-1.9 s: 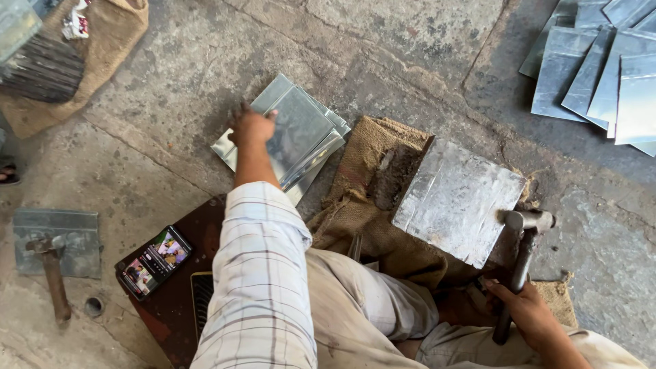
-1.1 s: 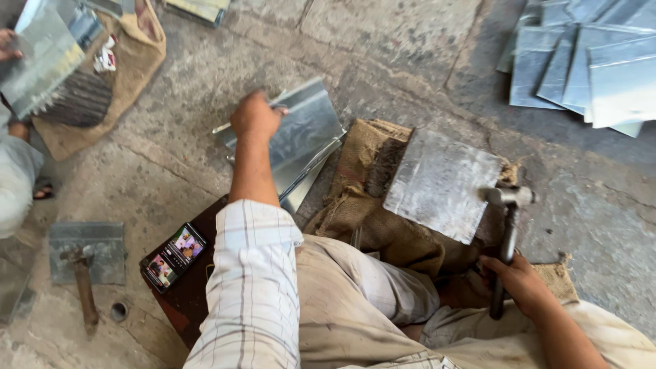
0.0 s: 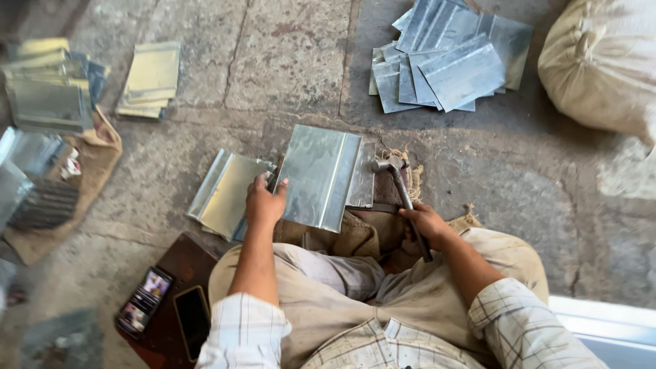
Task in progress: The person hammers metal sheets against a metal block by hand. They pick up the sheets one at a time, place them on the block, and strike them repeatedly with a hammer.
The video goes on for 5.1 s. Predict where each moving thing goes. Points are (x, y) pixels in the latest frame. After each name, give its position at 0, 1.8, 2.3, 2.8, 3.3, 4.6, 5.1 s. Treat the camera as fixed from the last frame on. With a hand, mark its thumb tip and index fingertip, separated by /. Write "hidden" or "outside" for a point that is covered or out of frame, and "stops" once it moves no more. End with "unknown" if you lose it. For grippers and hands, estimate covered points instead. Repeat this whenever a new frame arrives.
metal hammer with dark handle: (404, 195) (386, 175) (574, 160) (533, 43) (385, 177) (372, 195) (550, 180)
galvanized metal sheet with ridge: (316, 177) (315, 180) (314, 179) (315, 173) (314, 176) (311, 175) (304, 166)
left hand: (285, 179)/(265, 171) (289, 169)/(270, 169) stops
right hand: (401, 211)/(401, 216) (386, 193)/(395, 182) (491, 169)/(514, 143) (543, 122)/(514, 139) (392, 195)/(397, 198) (385, 221)/(385, 209) (498, 186)/(510, 185)

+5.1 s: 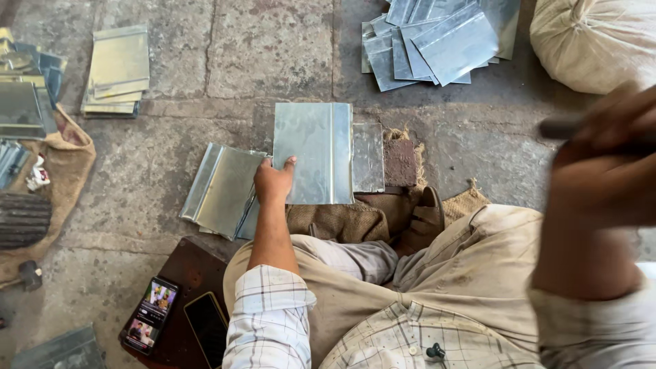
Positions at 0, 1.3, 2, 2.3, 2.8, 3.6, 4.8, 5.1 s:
metal hammer with dark handle: (625, 125) (605, 87) (634, 119) (486, 172) (635, 145) (616, 145) (481, 105) (496, 175)
galvanized metal sheet with ridge: (313, 154) (314, 148) (311, 142) (311, 141) (312, 143) stops
right hand: (564, 139)/(575, 136) (590, 119)/(574, 106) (563, 130)/(582, 109) (433, 192)/(439, 169) (558, 166)/(590, 143) (653, 178)/outside (474, 161)/(469, 152) (467, 191)/(445, 198)

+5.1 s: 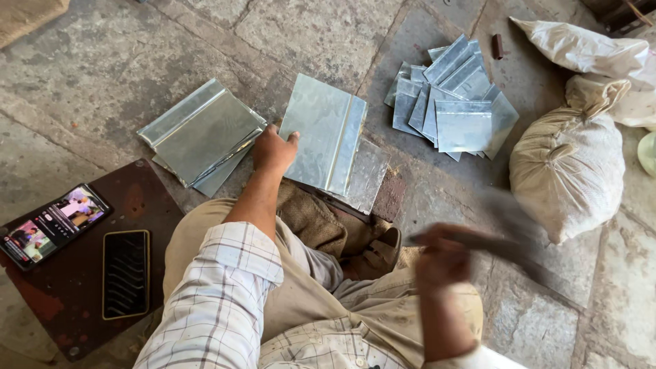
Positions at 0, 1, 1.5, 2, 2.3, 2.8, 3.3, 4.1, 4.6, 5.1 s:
metal hammer with dark handle: (490, 244) (414, 175) (375, 200) (417, 215) (432, 173) (374, 200) (446, 224) (372, 200) (494, 248) (612, 212)
galvanized metal sheet with ridge: (322, 134) (324, 139) (324, 142) (326, 147) (327, 148) (325, 148) (328, 152) (327, 154) (328, 156) (328, 162)
left hand: (297, 134)/(276, 129) (299, 138)/(277, 132) (300, 140)/(278, 133) (302, 141)/(280, 133) (302, 142)/(280, 133) (301, 142)/(279, 135) (304, 143)/(280, 136) (303, 142)/(279, 135) (304, 145)/(281, 138) (306, 150)/(282, 136)
right hand: (458, 246)/(437, 243) (414, 197)/(426, 182) (377, 221)/(383, 211) (391, 228)/(398, 213) (423, 197)/(426, 206) (373, 219)/(381, 209) (437, 227)/(427, 223) (373, 217)/(381, 204) (459, 238)/(454, 233) (545, 228)/(545, 213)

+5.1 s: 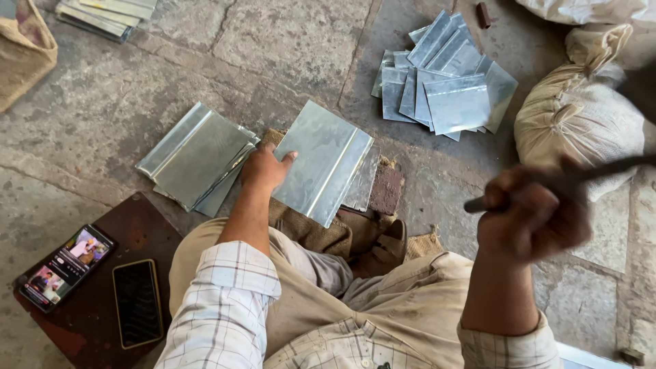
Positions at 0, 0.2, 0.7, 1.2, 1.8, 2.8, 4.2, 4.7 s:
metal hammer with dark handle: (594, 172) (433, 204) (608, 194) (444, 148) (400, 172) (538, 224) (485, 186) (463, 148)
galvanized metal sheet with ridge: (320, 163) (321, 163) (320, 166) (318, 168) (316, 173) stops
right hand: (530, 198)/(528, 183) (412, 211)/(415, 200) (533, 210)/(542, 184) (444, 177)/(444, 165) (404, 199)/(408, 189) (499, 234)/(497, 209) (470, 206)/(468, 186) (451, 179)/(448, 161)

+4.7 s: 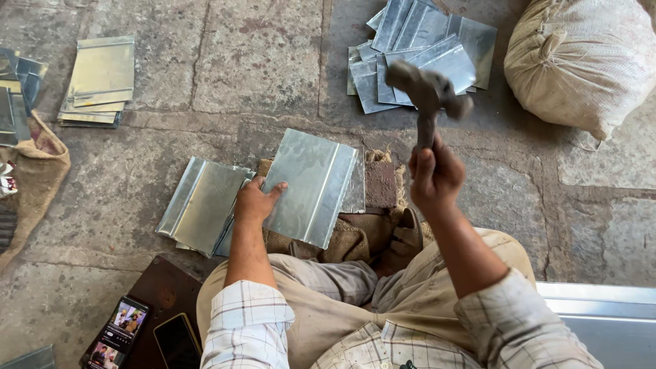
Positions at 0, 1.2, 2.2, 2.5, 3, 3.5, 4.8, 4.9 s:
metal hammer with dark handle: (426, 125) (388, 165) (396, 207) (405, 206) (398, 207) (394, 204) (410, 182) (461, 168)
galvanized metal sheet with ridge: (308, 188) (309, 188) (308, 183) (306, 188) (302, 180) (296, 178) (302, 165) (302, 163)
left hand: (287, 186)/(263, 181) (288, 183)/(262, 176) (281, 181)/(268, 183) (276, 189)/(274, 188) (272, 193)/(280, 197) (267, 188)/(265, 189) (286, 175)/(272, 185) (288, 174)/(271, 186)
right hand: (424, 159)/(417, 141) (393, 179)/(396, 170) (403, 214)/(399, 219) (407, 205)/(402, 216) (390, 207)/(390, 217) (387, 208)/(388, 214) (411, 211)/(417, 191) (451, 195)/(459, 176)

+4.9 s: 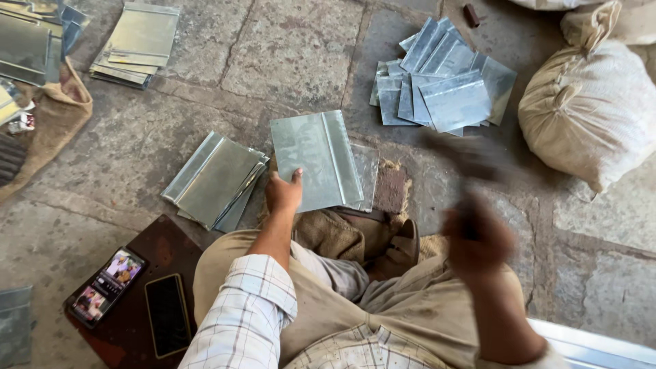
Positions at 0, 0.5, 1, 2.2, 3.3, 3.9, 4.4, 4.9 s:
metal hammer with dark handle: (468, 190) (368, 213) (459, 226) (540, 177) (384, 178) (373, 201) (415, 204) (596, 193)
galvanized metal sheet with ridge: (316, 161) (317, 160) (318, 160) (319, 160) (327, 166) (333, 170) (334, 172) (333, 176)
left hand: (301, 169)/(281, 177) (302, 168)/(283, 175) (301, 168)/(286, 177) (303, 168)/(287, 177) (309, 170)/(288, 173) (313, 175)/(290, 174) stops
right hand: (455, 213)/(466, 196) (377, 229)/(376, 213) (419, 217)/(429, 197) (479, 203)/(492, 186) (390, 201)/(394, 178) (381, 215)/(387, 195) (395, 213)/(397, 195) (531, 224)/(519, 197)

